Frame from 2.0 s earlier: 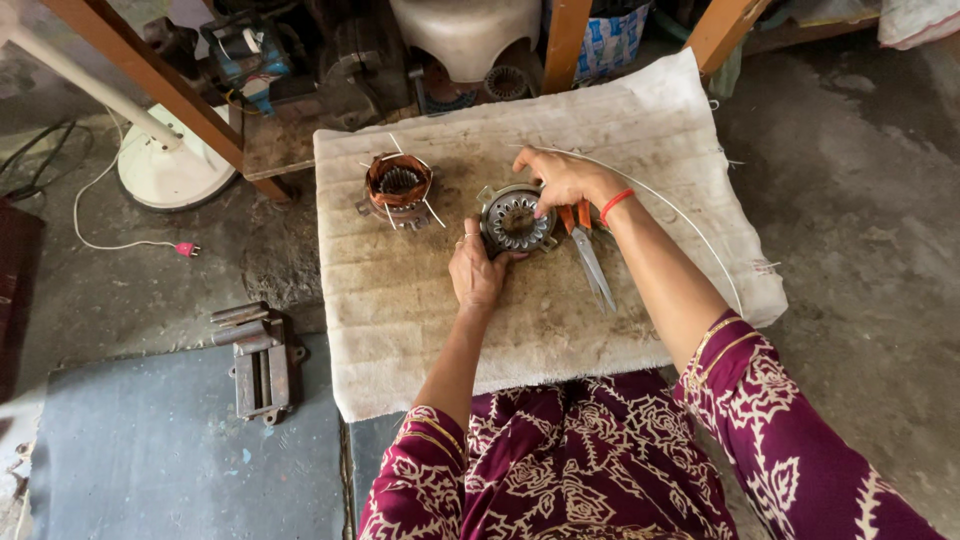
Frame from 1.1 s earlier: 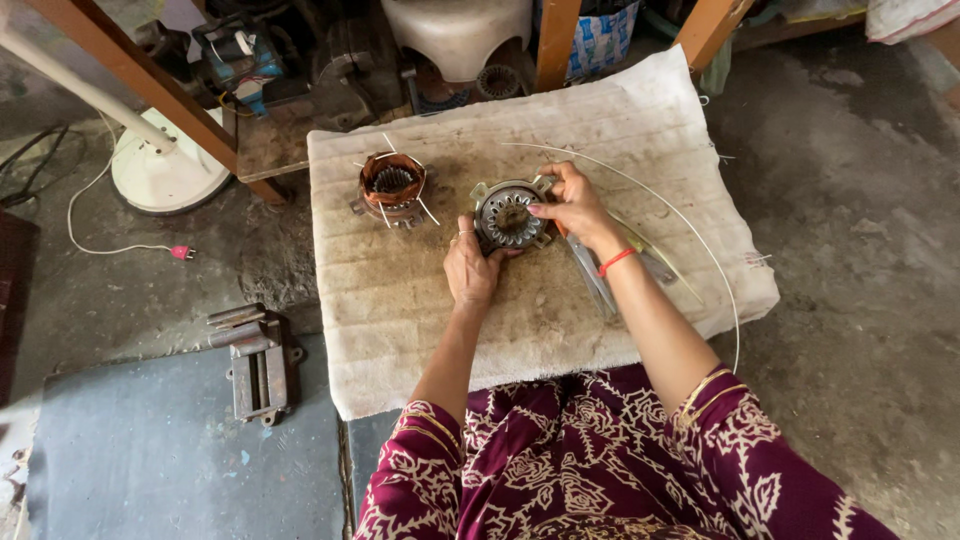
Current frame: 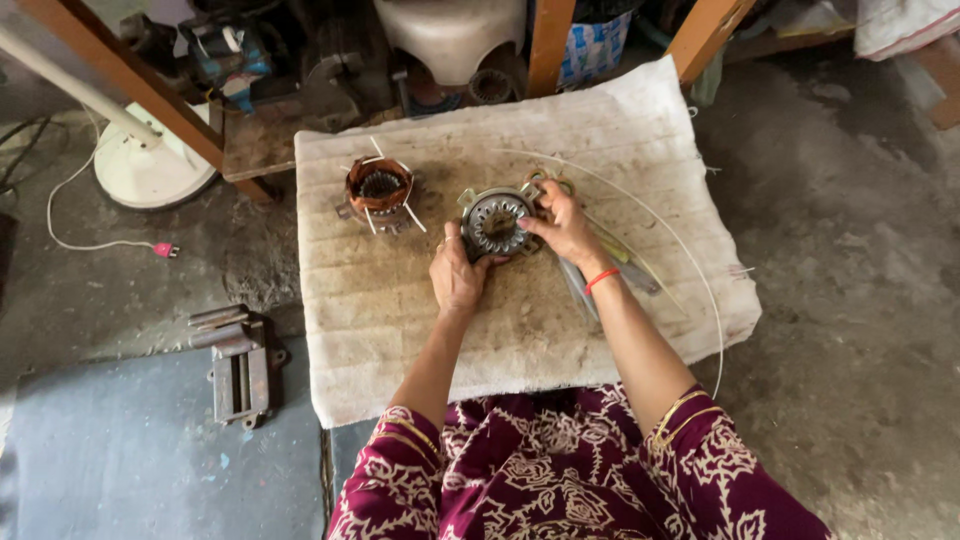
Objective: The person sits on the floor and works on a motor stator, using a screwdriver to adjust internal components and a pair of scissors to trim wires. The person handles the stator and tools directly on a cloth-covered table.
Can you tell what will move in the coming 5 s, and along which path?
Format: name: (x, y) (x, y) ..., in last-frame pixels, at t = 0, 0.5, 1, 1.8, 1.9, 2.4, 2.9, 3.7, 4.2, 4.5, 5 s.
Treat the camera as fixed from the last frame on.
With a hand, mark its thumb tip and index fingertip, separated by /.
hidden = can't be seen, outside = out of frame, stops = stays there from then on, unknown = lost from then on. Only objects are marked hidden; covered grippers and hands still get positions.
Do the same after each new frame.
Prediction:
right hand: (515, 219)/(524, 178) (512, 215)/(523, 192) (515, 219)/(528, 183) (518, 208)/(532, 182) (520, 209)/(533, 180) (525, 230)/(536, 178) (522, 237)/(530, 184) (524, 240)/(532, 182) (526, 244)/(528, 184) (525, 244)/(527, 187) (522, 236)/(528, 192)

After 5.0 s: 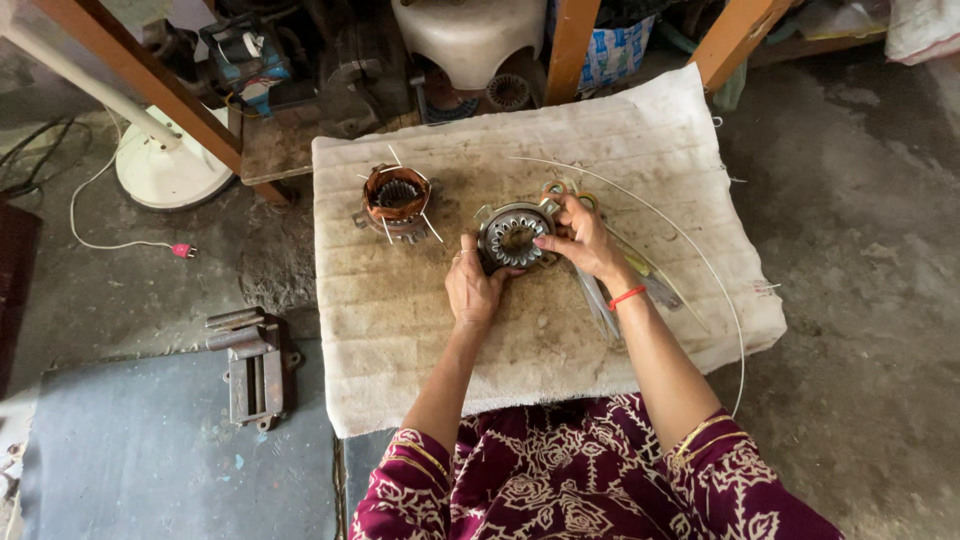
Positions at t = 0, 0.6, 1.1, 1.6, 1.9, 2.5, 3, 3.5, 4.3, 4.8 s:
left hand: (518, 268)/(477, 241) (518, 270)/(480, 244) (521, 274)/(484, 247) (521, 274)/(480, 250) (522, 270)/(481, 242) (516, 265)/(481, 236) (519, 266)/(480, 236) (516, 268)/(481, 242) (528, 266)/(481, 237) (478, 242)/(475, 248)
right hand: (537, 243)/(544, 198) (539, 238)/(559, 204) (543, 236)/(558, 208) (546, 233)/(559, 207) (553, 228)/(561, 204) (541, 231)/(558, 193) (543, 232)/(556, 188) (545, 230)/(549, 204) (553, 222)/(557, 219) (552, 226)/(556, 222)

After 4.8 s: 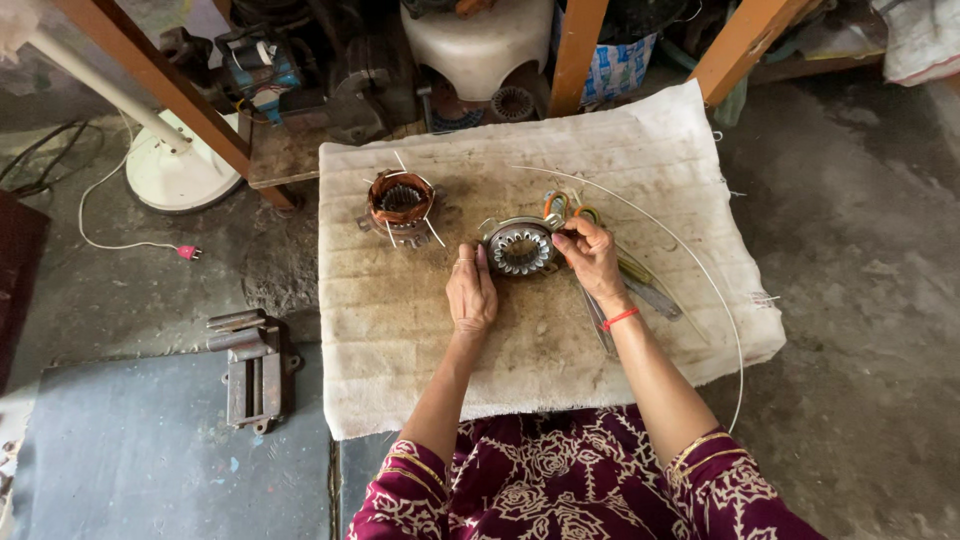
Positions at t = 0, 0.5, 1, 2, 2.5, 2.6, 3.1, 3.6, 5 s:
grey metal stator core: (521, 247) (520, 247) (522, 248) (532, 275) (529, 278) (528, 278) (524, 273) (516, 279) (519, 261)
orange-handled scissors: (578, 258) (578, 258) (578, 258) (576, 263) (570, 240) stops
left hand: (480, 250)/(477, 256) (484, 249)/(478, 254) (491, 243)/(476, 231) (508, 243)/(504, 243) (519, 259)/(521, 256) (518, 262)/(522, 255) (515, 261)/(525, 247) (493, 253)/(499, 247) (484, 237)/(495, 215)
right hand: (554, 236)/(557, 232) (553, 233)/(556, 225) (553, 236)/(558, 231) (605, 248)/(598, 241) (613, 252)/(603, 247) (635, 253)/(625, 247) (628, 289)/(635, 273) (625, 287)/(629, 272) (645, 262)/(652, 254)

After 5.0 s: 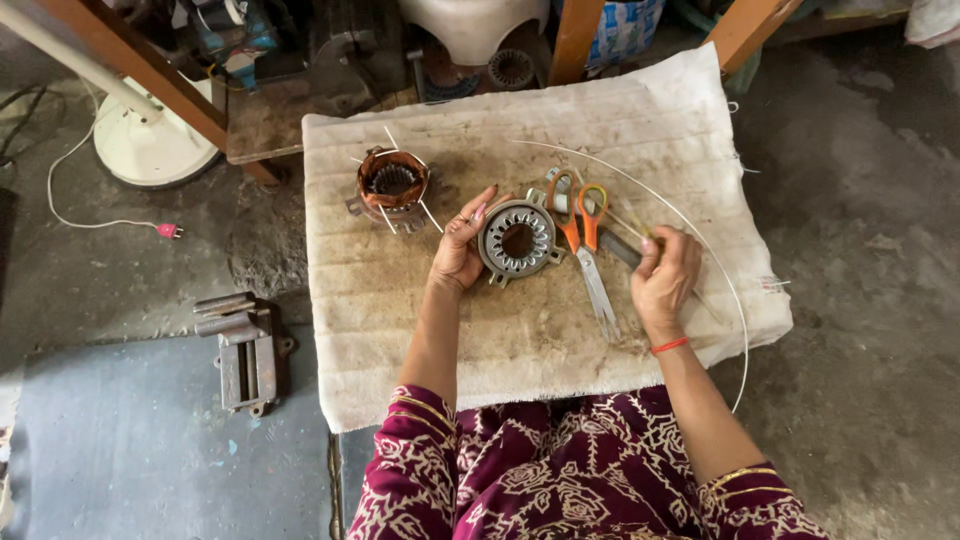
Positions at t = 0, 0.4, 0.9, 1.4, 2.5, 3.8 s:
yellow-handled screwdriver: (645, 237) (614, 219) (588, 222) (584, 232) (584, 213) (582, 212)
right hand: (647, 239)/(655, 231) (613, 228)/(623, 215) (584, 228)/(597, 222) (568, 220)/(578, 217) (574, 210)/(577, 202) (557, 206)/(566, 206)

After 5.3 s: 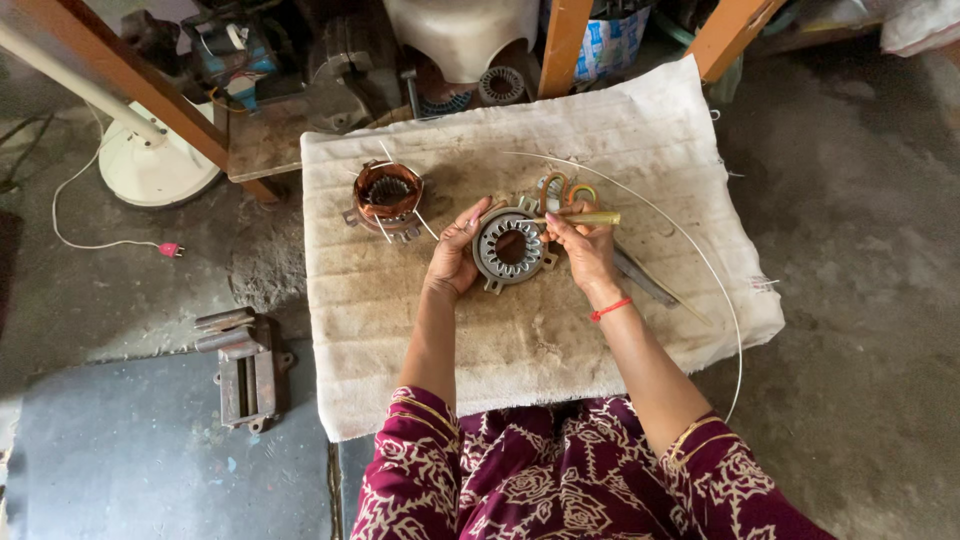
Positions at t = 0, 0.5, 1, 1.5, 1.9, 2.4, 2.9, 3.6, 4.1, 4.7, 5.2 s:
yellow-handled screwdriver: (573, 219) (573, 221) (566, 218) (566, 216) (570, 221) (558, 223) (553, 226) (551, 226) (555, 221) (556, 216) (559, 213)
right hand: (549, 217)/(558, 219) (550, 217)/(559, 218) (542, 214)/(547, 212) (541, 215)/(548, 211) (547, 220)/(552, 217) (533, 228)/(542, 218) (531, 232)/(540, 222) (528, 231)/(535, 221) (531, 224)/(540, 214) (530, 219)/(538, 211) (534, 214)/(538, 211)

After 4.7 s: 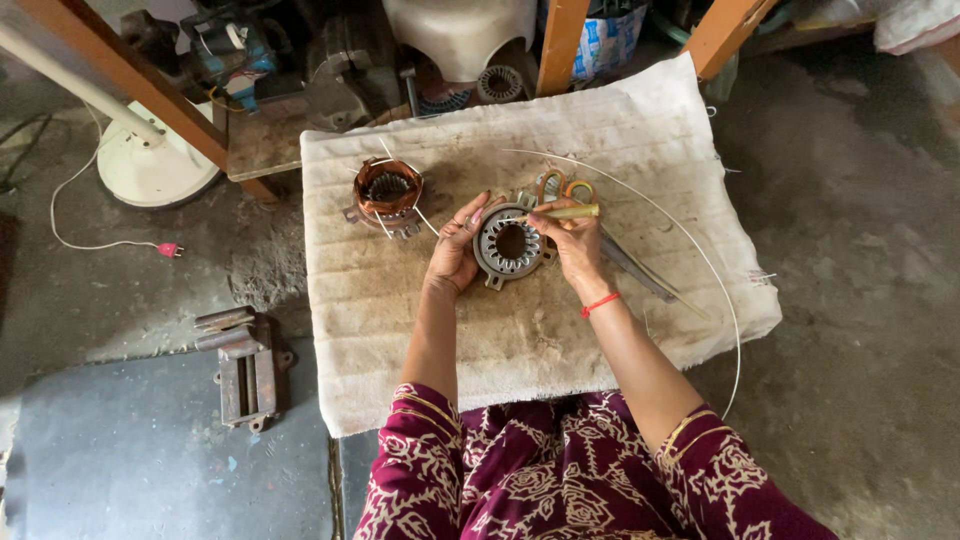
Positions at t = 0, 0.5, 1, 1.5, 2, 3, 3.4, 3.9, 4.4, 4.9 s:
yellow-handled screwdriver: (555, 213) (557, 210) (555, 209) (557, 209) (557, 212) (548, 250) (550, 244) (567, 205) stops
left hand: (479, 216)/(487, 193) (478, 215)/(487, 195) (478, 214)/(487, 197) (480, 215)/(489, 196) (479, 217)/(486, 190) (482, 222)/(488, 193) (485, 226)/(490, 195) (487, 224)/(494, 197) (483, 226)/(491, 202) (481, 228)/(486, 246)
right hand: (528, 216)/(536, 208) (532, 211)/(536, 209) (529, 210)/(533, 208) (530, 211)/(536, 207) (532, 212)/(537, 209) (529, 247)/(534, 241) (538, 240)/(536, 232) (550, 210)/(548, 208) (541, 228)/(544, 220) (542, 223)/(546, 218)

